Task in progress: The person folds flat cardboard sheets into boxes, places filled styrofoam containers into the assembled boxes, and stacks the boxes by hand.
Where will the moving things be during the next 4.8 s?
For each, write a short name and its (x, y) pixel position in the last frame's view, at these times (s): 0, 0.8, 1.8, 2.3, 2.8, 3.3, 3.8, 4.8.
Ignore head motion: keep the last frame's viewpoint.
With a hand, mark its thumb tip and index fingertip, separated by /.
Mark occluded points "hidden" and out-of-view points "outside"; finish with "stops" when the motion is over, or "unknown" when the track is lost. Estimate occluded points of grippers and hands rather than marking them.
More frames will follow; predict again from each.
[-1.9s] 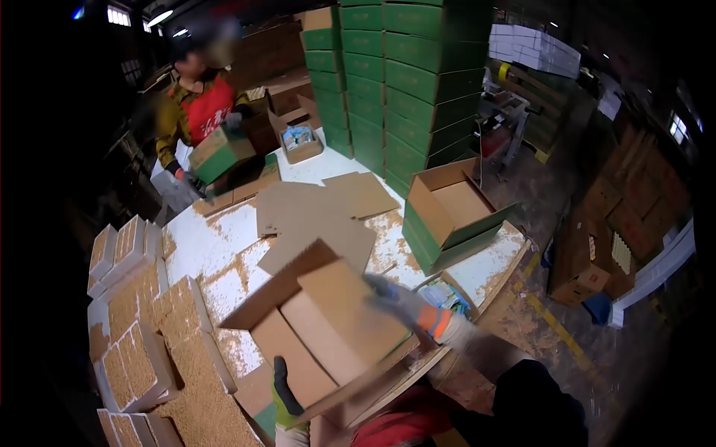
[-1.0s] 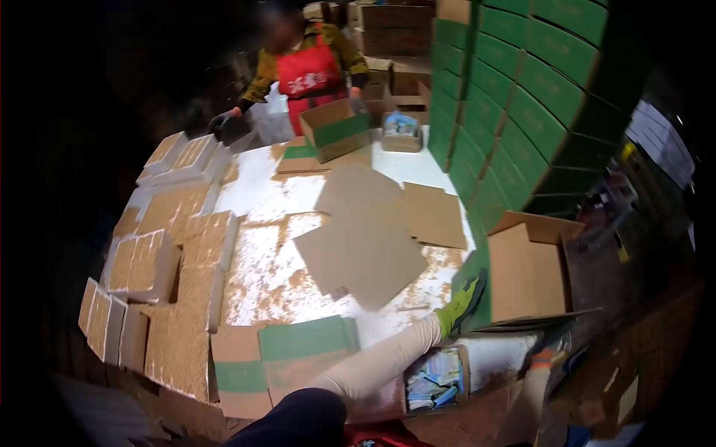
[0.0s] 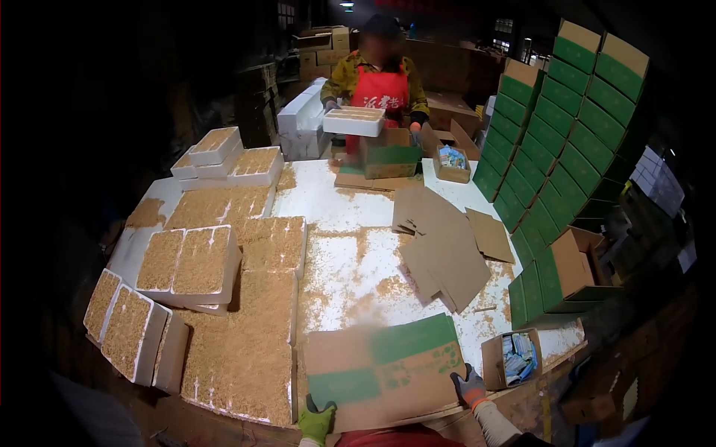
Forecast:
green and brown cardboard box: (384, 369) (411, 366) (421, 346) (427, 341) (427, 355) (410, 365) (407, 365) (452, 392)
sawdust-filled styrofoam container: (257, 369) (257, 369) (257, 369) (257, 369) (257, 369) (257, 369) (242, 378) (412, 344)
left hand: (335, 406)/(313, 398) (377, 358)/(380, 323) (403, 370)/(407, 348) (408, 358)/(410, 337) (396, 375)/(366, 347) (361, 385)/(350, 376) (264, 399)/(253, 421) (356, 367)/(353, 349)
right hand: (453, 376)/(471, 364) (446, 340)/(448, 316) (454, 411)/(445, 373) (419, 286)/(417, 263) (481, 331)/(460, 369) (471, 356)/(468, 339) (434, 335)/(442, 302) (497, 302)/(468, 295)

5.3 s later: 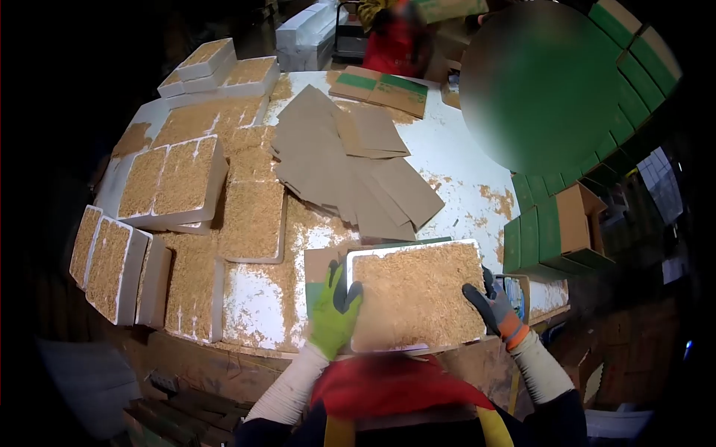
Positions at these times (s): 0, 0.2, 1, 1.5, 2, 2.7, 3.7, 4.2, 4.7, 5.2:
green and brown cardboard box: (416, 313) (416, 313) (416, 313) (416, 313) (416, 313) (398, 299) (550, 193) (593, 223) (592, 217) (592, 217)
brown cardboard sheet: (403, 196) (403, 196) (438, 195) (423, 196) (425, 239) (396, 299) (544, 197) (602, 220) hidden hidden
small blue and white packet: hidden hidden hidden (518, 294) (452, 296) hidden hidden hidden hidden hidden
left hand: (362, 293)/(348, 264) (355, 298)/(333, 263) (420, 235)/(430, 207) (418, 209)/(435, 195) (424, 280)/(446, 262) (363, 321)/(362, 295) (525, 199)/(525, 198) (566, 226)/(578, 213) (562, 203)/(552, 195) (274, 384)/(278, 349)
right hand: (469, 288)/(472, 266) (445, 290)/(455, 280) (402, 319)/(407, 304) (513, 293)/(521, 289) (463, 298)/(461, 281) (440, 310)/(434, 296) (618, 271)/(623, 258) (594, 268)/(598, 265) (589, 287)/(589, 280) (456, 273)/(461, 262)

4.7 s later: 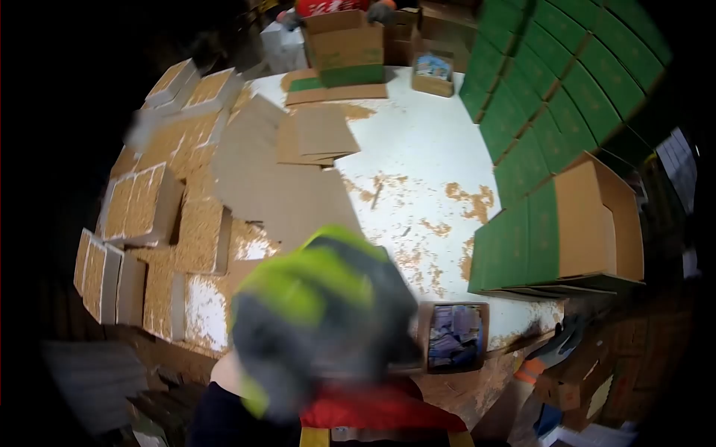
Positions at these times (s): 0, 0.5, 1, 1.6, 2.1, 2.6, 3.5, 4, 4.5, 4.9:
green and brown cardboard box: (331, 307) (331, 307) (331, 307) (321, 311) (295, 316) (289, 301) (271, 301) (285, 301) (283, 293) (293, 322)
left hand: (315, 287)/(358, 251) (134, 372)/(144, 352) (135, 374)/(144, 351) (247, 338)/(233, 324) (208, 363)/(195, 323) (242, 338)/(229, 302) (238, 338)/(234, 316) (226, 328)/(207, 298) (219, 353)/(186, 305) (224, 332)/(216, 314)
right hand: (570, 329)/(575, 318) (348, 309)/(357, 296) (367, 312)/(377, 301) (364, 327)/(388, 313) (348, 322)/(370, 311) (275, 294)/(286, 272) (293, 396)/(272, 344) (272, 242)/(291, 212) (324, 329)/(316, 328) (342, 342)/(347, 320)

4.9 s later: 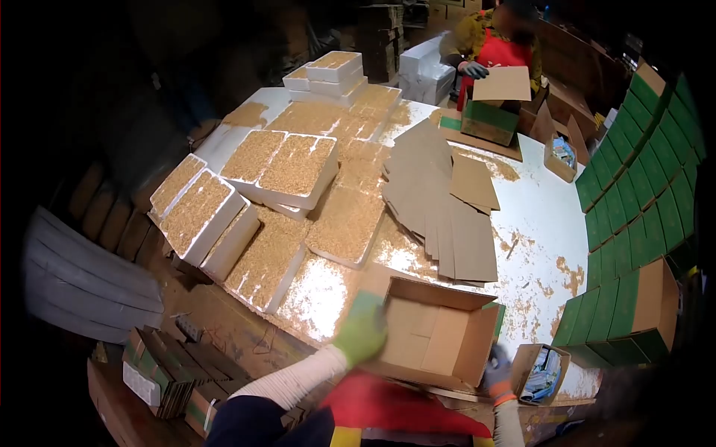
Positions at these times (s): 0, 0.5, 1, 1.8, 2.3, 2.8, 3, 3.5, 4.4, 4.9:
green and brown cardboard box: (434, 333) (422, 325) (421, 322) (440, 343) (426, 336) (430, 341) (430, 341) (430, 341) (430, 341) (431, 330)
sawdust-filled styrofoam container: (345, 223) (343, 220) (345, 236) (443, 338) (420, 336) (413, 340) (413, 340) (413, 340) hidden hidden
brown cardboard sheet: hidden hidden hidden (474, 251) (474, 251) (494, 254) (478, 244) (447, 204) (429, 336) (424, 329)
left hand: (388, 326)/(380, 307) (344, 231)/(323, 259) (310, 253)/(324, 244) (383, 324)/(386, 310) (376, 322)/(384, 306) (470, 288)/(489, 260) (451, 272)/(466, 253) (422, 212)/(423, 202) (356, 315)/(360, 294) (399, 321)/(385, 299)
right hand: (482, 358)/(489, 340) (466, 317)/(499, 285) (471, 313)/(488, 286) (487, 345)/(499, 324) (456, 361)/(460, 355) (547, 378)/(554, 372) (557, 388)/(564, 385) (558, 358)/(562, 355) (509, 362)/(517, 349) (453, 344)/(477, 328)

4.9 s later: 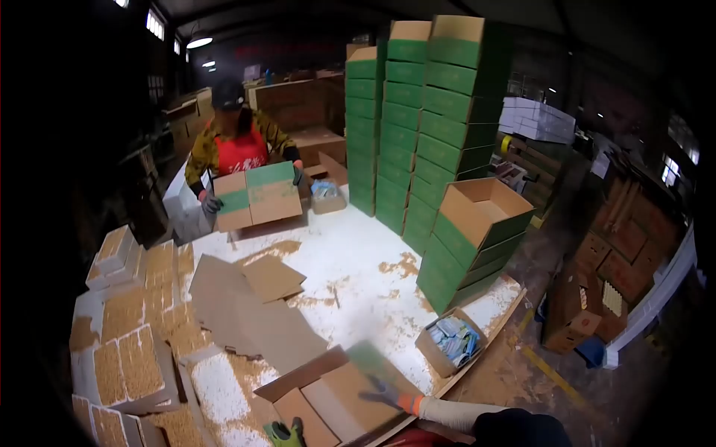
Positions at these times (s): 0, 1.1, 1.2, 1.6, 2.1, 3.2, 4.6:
green and brown cardboard box: (330, 405) (490, 195) stops
green and brown cardboard box: (375, 367) (375, 367) (375, 367) (336, 404) (314, 410) (296, 394) (298, 399)
brown cardboard sheet: (327, 408) (493, 188) (492, 190) hidden hidden hidden hidden
left hand: (300, 420)/(277, 415) (474, 191)/(465, 204) (452, 204)/(455, 223) (298, 446)/outside outside (297, 426)/(290, 403) (241, 423)/(237, 414)
right hand: (359, 396)/(363, 370) (520, 220)/(523, 212) (524, 221)/(527, 214) (399, 382)/(410, 363) (374, 385)/(382, 363) (287, 355)/(266, 316) (367, 417)/(361, 381)

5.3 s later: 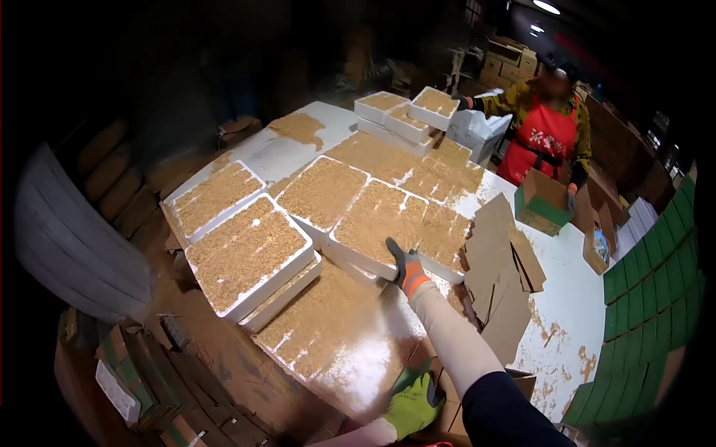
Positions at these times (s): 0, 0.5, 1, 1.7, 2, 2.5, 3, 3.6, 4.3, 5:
green and brown cardboard box: (470, 402) (475, 408) (475, 408) (475, 408) (475, 408) (475, 408) (475, 408) (474, 402) (603, 359) hidden
sawdust-filled styrofoam container: (378, 223) (521, 360) (493, 409) (472, 401) (472, 408) (472, 408) (472, 408) hidden hidden hidden
brown cardboard sheet: hidden hidden (503, 327) (503, 327) (505, 327) (508, 325) (543, 367) (483, 402) (603, 369) hidden
small blue and white packet: hidden hidden hidden hidden hidden (581, 441) (528, 412) hidden hidden hidden
left hand: (443, 397)/(429, 386) (447, 386)/(440, 360) (447, 386)/(452, 363) (509, 333)/(488, 323) (493, 332)/(486, 328) (504, 339)/(493, 312) (522, 381)/(539, 376) (456, 414)/(471, 400) (594, 371)/(594, 369) unknown
right hand: (390, 243)/(399, 245) (562, 364)/(552, 349) (517, 399)/(513, 380) (487, 415)/(492, 400) (575, 438)/(580, 432) (579, 441)/(578, 442) (558, 413)/(561, 406) (487, 426)/(494, 409) unknown

